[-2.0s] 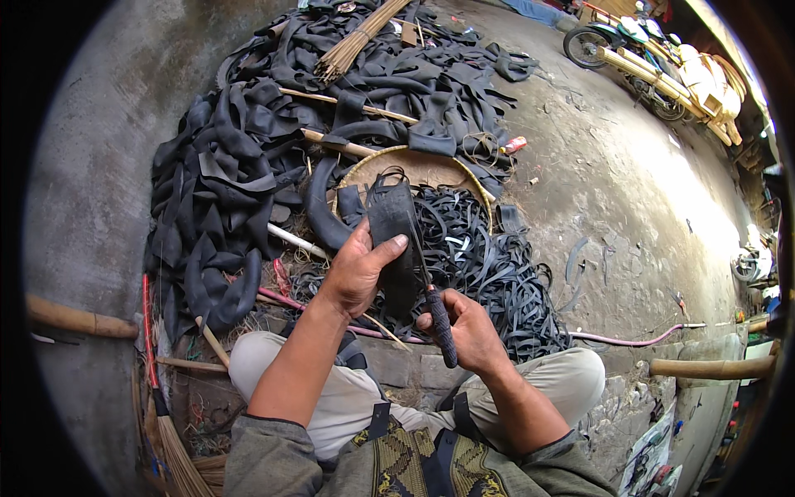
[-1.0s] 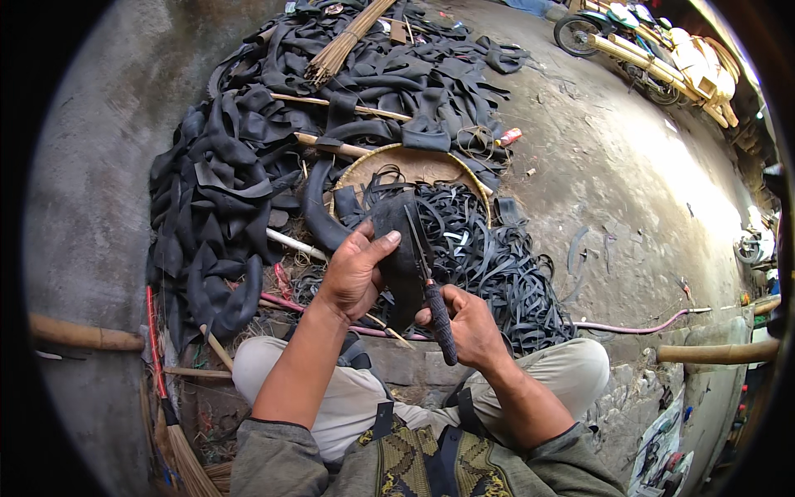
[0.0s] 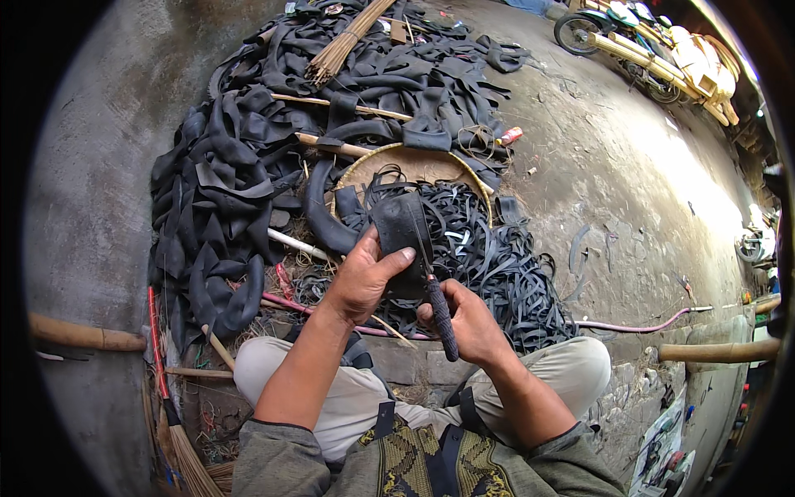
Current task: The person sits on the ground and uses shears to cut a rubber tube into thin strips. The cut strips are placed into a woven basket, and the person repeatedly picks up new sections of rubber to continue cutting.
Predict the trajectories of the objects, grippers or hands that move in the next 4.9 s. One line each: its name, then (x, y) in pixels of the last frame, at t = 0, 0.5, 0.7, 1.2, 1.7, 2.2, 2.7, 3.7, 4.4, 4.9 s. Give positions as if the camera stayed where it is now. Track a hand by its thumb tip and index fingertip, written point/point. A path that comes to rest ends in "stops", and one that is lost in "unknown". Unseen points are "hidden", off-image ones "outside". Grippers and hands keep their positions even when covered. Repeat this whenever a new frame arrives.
shears with wrapped handles: (431, 278) (430, 277) (428, 284) (423, 279) (423, 275) (421, 275) (414, 280) (420, 277) stops
black rubber tube piece: (401, 239) (401, 240) (400, 244) (394, 234) (392, 221) (389, 232) (380, 230) (375, 212) (374, 216) (388, 224)
left hand: (411, 251)/(410, 222) (410, 250)/(409, 220) (402, 240)/(402, 213) (405, 247)/(402, 217) (406, 255)/(400, 218) (400, 254)/(387, 211) (384, 237)/(379, 207) (398, 248)/(379, 212) (395, 243)/(389, 217) (399, 245)/(394, 218)
right hand: (414, 307)/(429, 309) (411, 306)/(431, 304) (410, 314)/(431, 315) (407, 313)/(432, 311) (406, 311)/(435, 301) (404, 313)/(440, 297) (400, 319)/(437, 302) (406, 317)/(446, 298) stops

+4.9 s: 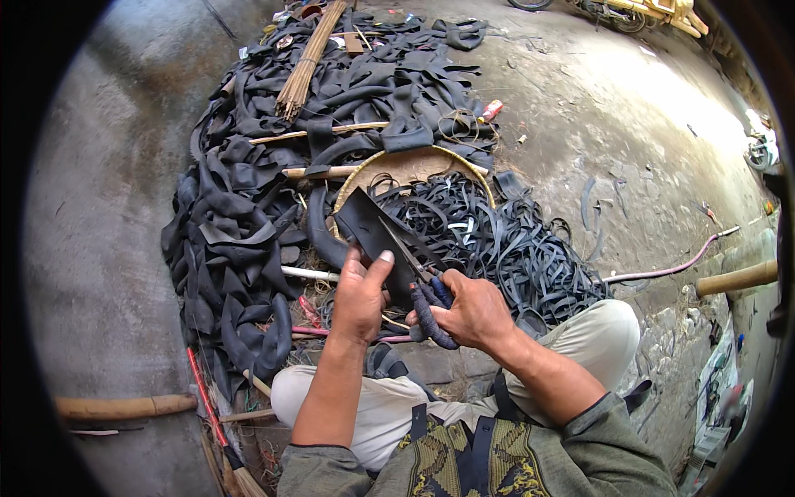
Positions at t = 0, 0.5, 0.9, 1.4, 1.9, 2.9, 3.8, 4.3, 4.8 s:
shears with wrapped handles: (419, 275) (422, 271) (427, 270) (434, 261) (446, 258) (612, 186) (493, 230) (428, 248) (435, 239)
black rubber tube piece: (374, 239) (388, 248) (402, 254) (414, 270) (391, 255) (536, 252) (413, 268) (397, 263) (410, 264)
left hand: (389, 256)/(380, 232) (398, 260)/(386, 231) (410, 266)/(407, 240) (419, 274)/(422, 252) (393, 255)/(384, 227) (455, 329)/(456, 317) (407, 282)/(411, 255) (388, 252)/(380, 224) (409, 265)/(404, 231)
right hand: (410, 320)/(449, 293) (409, 314)/(448, 288) (413, 304)/(447, 281) (421, 291)/(446, 281) (422, 289)/(439, 264) (582, 205)/(576, 194) (477, 240)/(481, 227) (424, 285)/(437, 258) (430, 273)/(438, 251)

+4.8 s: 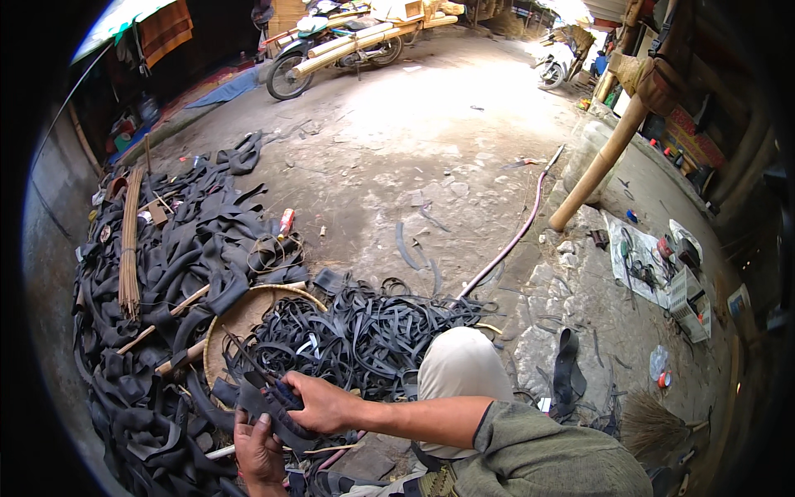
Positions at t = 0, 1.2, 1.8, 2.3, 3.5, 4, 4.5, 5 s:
shears with wrapped handles: (268, 386) (271, 386) (273, 386) (269, 401) (261, 404) (260, 407) (262, 408) (265, 400)
black rubber tube piece: (266, 414) (263, 407) (262, 407) (246, 408) (225, 409) stops
left hand: (264, 416)/(247, 391) (274, 420)/(253, 389) (273, 420)/(255, 393) (243, 415)/(229, 394) (220, 413)/(210, 400) stops
right hand: (280, 414)/(279, 392) (280, 411)/(279, 390) (282, 413)/(278, 388) (281, 424)/(283, 404) (277, 445)/(284, 413) (278, 441)/(284, 414) (280, 438)/(284, 417) (271, 427)/(282, 410)

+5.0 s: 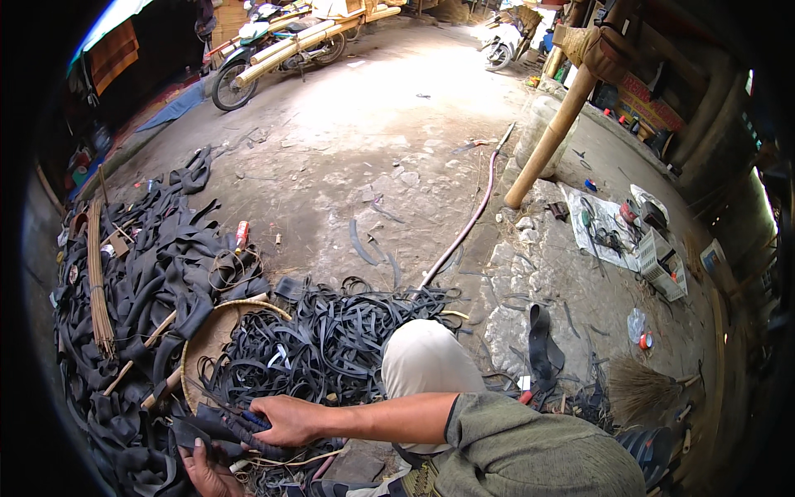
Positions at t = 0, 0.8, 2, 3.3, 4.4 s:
shears with wrapped handles: (238, 419) (266, 434) stops
black rubber tube piece: (201, 432) (197, 435) (198, 427) (213, 432) (224, 435)
left hand: (201, 440)/(189, 424) (204, 439)/(191, 425) (215, 430)/(200, 416) (224, 435)/(209, 416) (219, 430)/(207, 410)
right hand: (248, 445)/(257, 426) (277, 462)/(279, 440) (280, 459)/(291, 449) stops

